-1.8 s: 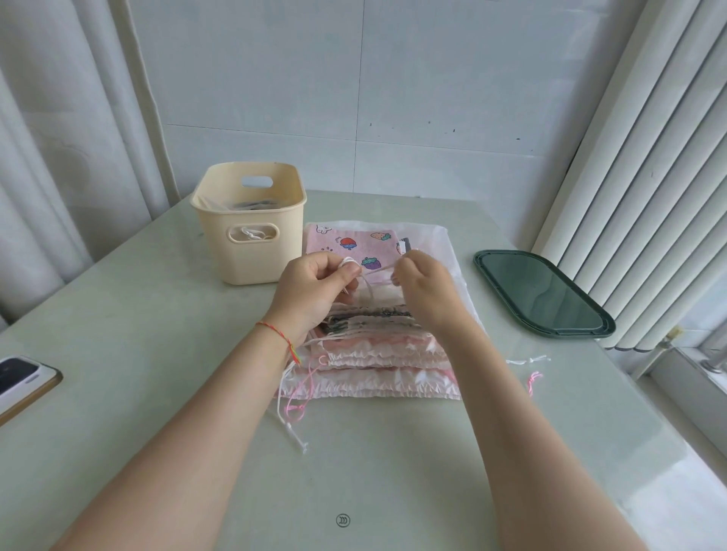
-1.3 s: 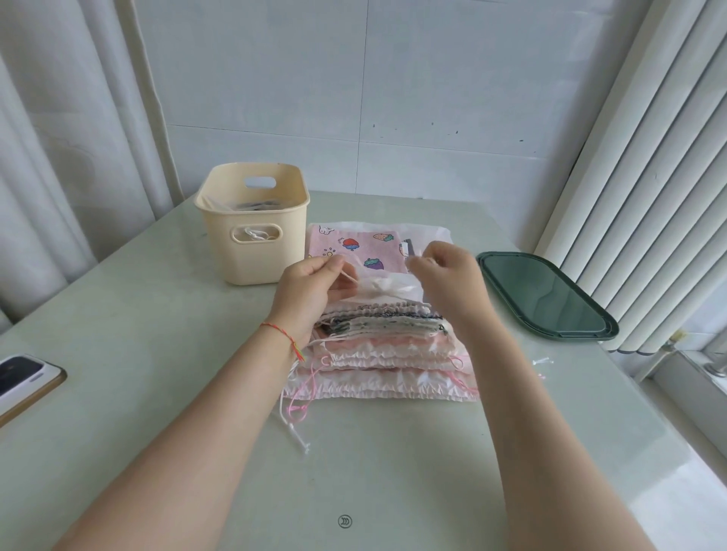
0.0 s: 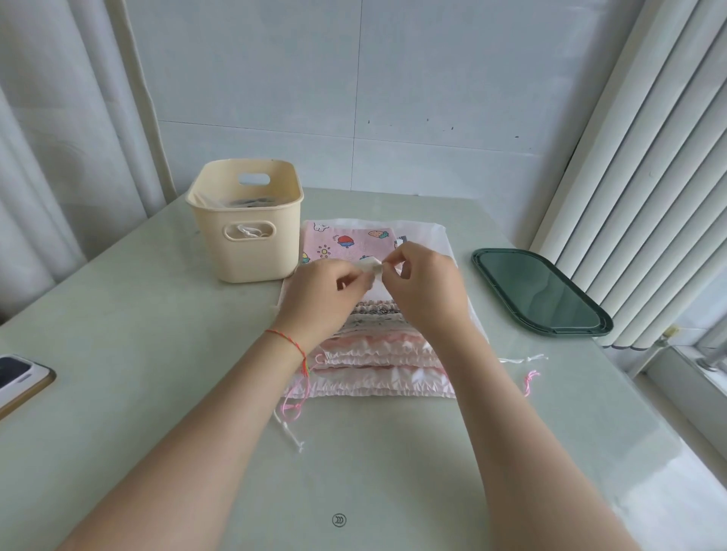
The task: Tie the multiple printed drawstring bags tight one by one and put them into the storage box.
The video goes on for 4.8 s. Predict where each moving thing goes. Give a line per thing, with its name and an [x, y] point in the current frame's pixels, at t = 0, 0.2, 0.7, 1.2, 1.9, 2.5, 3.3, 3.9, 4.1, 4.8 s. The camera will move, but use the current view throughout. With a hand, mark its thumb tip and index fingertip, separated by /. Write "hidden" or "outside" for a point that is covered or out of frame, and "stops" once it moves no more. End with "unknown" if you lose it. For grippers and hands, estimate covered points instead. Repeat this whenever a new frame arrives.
left hand: [371, 271]/[363, 293] [349, 249]/[353, 274] [362, 264]/[374, 273] [360, 264]/[367, 287] [365, 270]/[361, 299] [362, 265]/[349, 260] [365, 274]/[366, 272] [362, 279]/[357, 282] [357, 288]/[358, 284] [375, 289]/[369, 281]
right hand: [393, 262]/[389, 265] [389, 267]/[385, 271] [362, 290]/[369, 296] [394, 260]/[373, 230] [373, 287]/[367, 282] [363, 284]/[374, 277] [367, 275]/[373, 271] [380, 273]/[370, 273] [381, 276]/[373, 275] [380, 284]/[376, 290]

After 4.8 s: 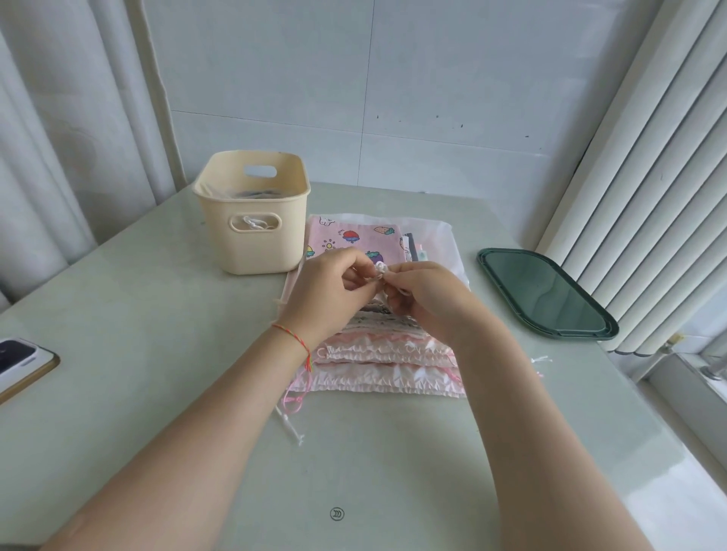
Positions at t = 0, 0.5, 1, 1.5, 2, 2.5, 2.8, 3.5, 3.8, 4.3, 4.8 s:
small translucent white drawstring bag: [379, 284] [368, 287] [378, 282] [371, 282] [373, 282] [368, 267] [372, 274] [394, 251] [370, 225] [265, 183] [247, 164]
left hand: [379, 284]/[374, 277] [365, 278]/[362, 278] [367, 298]/[355, 294] [348, 290]/[340, 287] [347, 284]/[346, 282] [361, 243]/[348, 266] [343, 272]/[338, 274] [360, 233]/[372, 212] [341, 192]/[355, 173] [246, 155]/[257, 129] [244, 141]/[240, 109]
right hand: [384, 280]/[380, 286] [368, 281]/[361, 283] [404, 256]/[397, 259] [401, 265]/[395, 267] [404, 262]/[398, 262] [383, 236]/[400, 238] [407, 269]/[399, 271] [376, 249]/[381, 231] [386, 212]/[387, 224] [295, 187]/[307, 181] [286, 181]/[292, 165]

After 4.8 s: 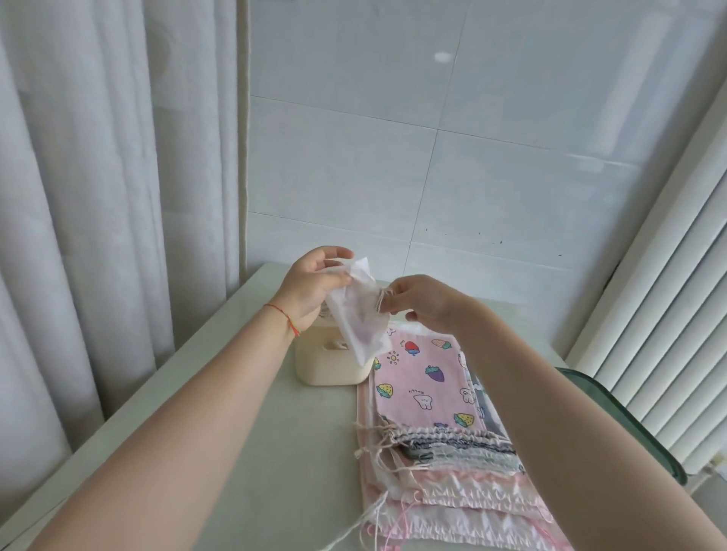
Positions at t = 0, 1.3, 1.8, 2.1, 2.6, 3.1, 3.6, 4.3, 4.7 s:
small translucent white drawstring bag: [359, 309] [336, 282] [350, 313] [327, 306] stops
pink strawberry-print drawstring bag: [423, 383] [423, 383] [423, 383] [423, 383] [423, 383] [423, 383] [447, 361] [438, 372] [438, 360]
cream plastic storage box: [329, 347] [353, 313] [357, 312] [331, 324] stops
left hand: [349, 281]/[352, 259] [311, 295]/[318, 295] [311, 303]/[314, 305] [295, 306]/[303, 309] [416, 333]/[428, 337] [402, 367]/[396, 353] [457, 376]/[442, 388] [435, 419]/[430, 417] [415, 384]/[415, 384]
right hand: [378, 314]/[388, 303] [355, 283]/[343, 275] [333, 320]/[324, 299] [356, 303]/[352, 285] [420, 344]/[418, 358] [453, 415]/[450, 422] [447, 392]/[452, 400] [455, 430]/[460, 429] [457, 393]/[462, 399]

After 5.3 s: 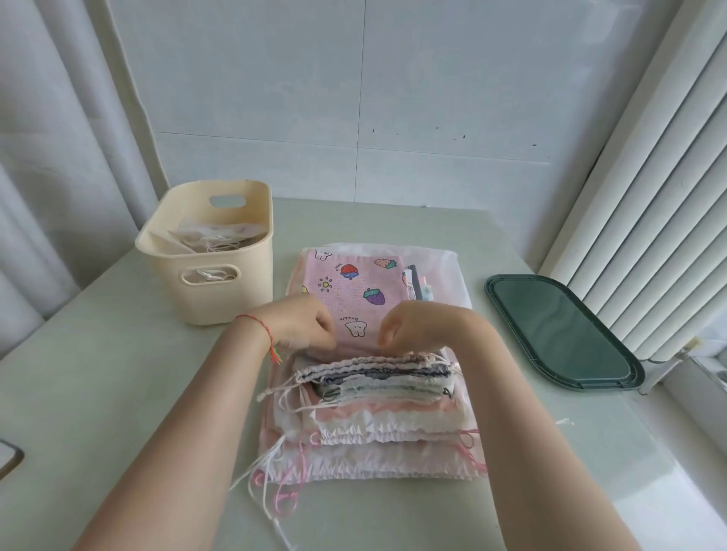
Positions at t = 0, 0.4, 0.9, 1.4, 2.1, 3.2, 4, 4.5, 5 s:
left hand: [331, 343]/[325, 349] [328, 271]/[316, 290] [306, 265]/[290, 301] [346, 260]/[331, 282] [339, 247]/[332, 286] [358, 285]/[363, 296] [386, 299]/[379, 313] [362, 280]/[366, 294] [360, 297]/[358, 282]
right hand: [383, 347]/[379, 352] [392, 270]/[399, 281] [426, 278]/[429, 296] [400, 248]/[418, 269] [371, 282]/[363, 267] [395, 243]/[400, 251] [367, 262]/[357, 274] [381, 282]/[374, 286] [379, 283]/[367, 278]

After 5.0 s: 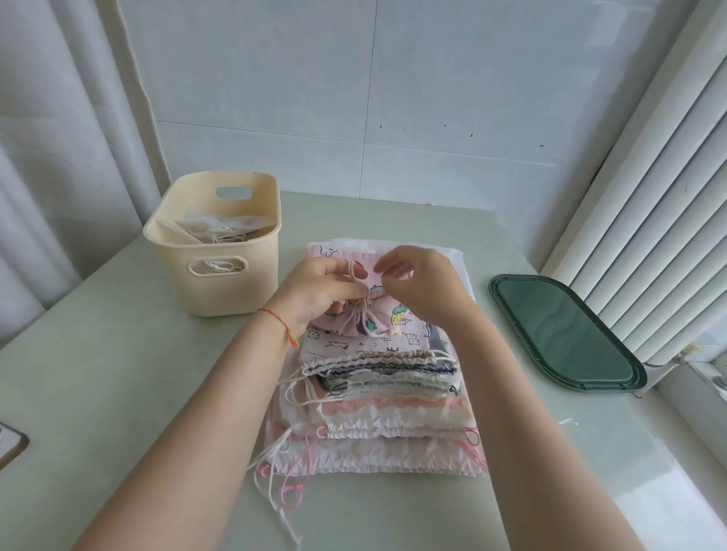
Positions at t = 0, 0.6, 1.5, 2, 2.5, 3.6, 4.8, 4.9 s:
left hand: [367, 292]/[366, 278] [364, 283]/[365, 275] [364, 302]/[368, 283] [360, 294]/[361, 282] [366, 290]/[369, 282] [369, 278]/[367, 282] [313, 208]/[341, 269] [343, 248]/[347, 286]
right hand: [386, 279]/[375, 274] [391, 286]/[377, 270] [377, 286]/[374, 272] [370, 294]/[366, 274] [373, 291]/[370, 272] [412, 264]/[411, 267] [387, 282]/[389, 282] [383, 284]/[386, 284]

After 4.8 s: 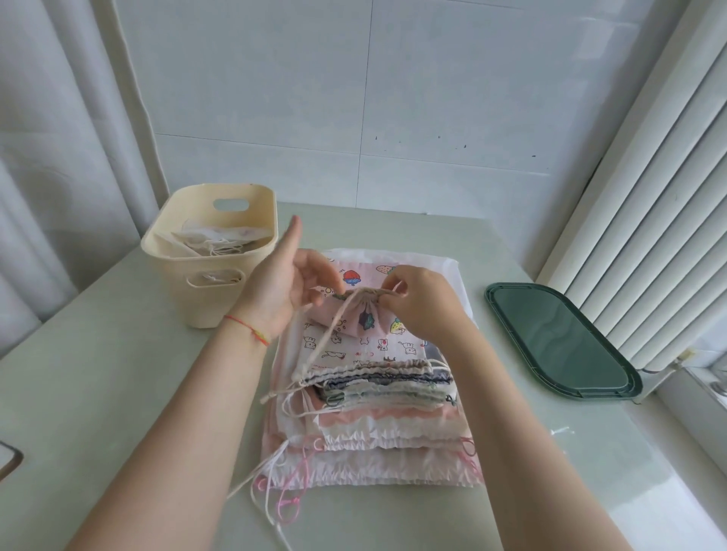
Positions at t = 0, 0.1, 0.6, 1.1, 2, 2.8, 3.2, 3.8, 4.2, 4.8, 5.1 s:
pink strawberry-print drawstring bag: [357, 302] [361, 303] [363, 308] [364, 309] [361, 317] [360, 319] [361, 317] [369, 315] [377, 310] [372, 309] [375, 300]
left hand: [309, 220]/[336, 281] [339, 259]/[343, 297] [348, 277]/[354, 295] [361, 273]/[366, 289] [359, 287]/[363, 306] [370, 289]/[358, 286] [368, 307]/[365, 305] [367, 300]/[368, 298] [378, 301]/[371, 294] [360, 303]/[355, 307] [369, 325]/[368, 330]
right hand: [383, 292]/[385, 292] [379, 294]/[382, 294] [375, 301]/[377, 300] [388, 298]/[382, 297] [368, 300]/[365, 291] [365, 307]/[370, 295] [367, 295]/[370, 289] [378, 299]/[375, 308] [380, 296]/[371, 304] [388, 283]/[387, 289] [409, 274]/[405, 277]

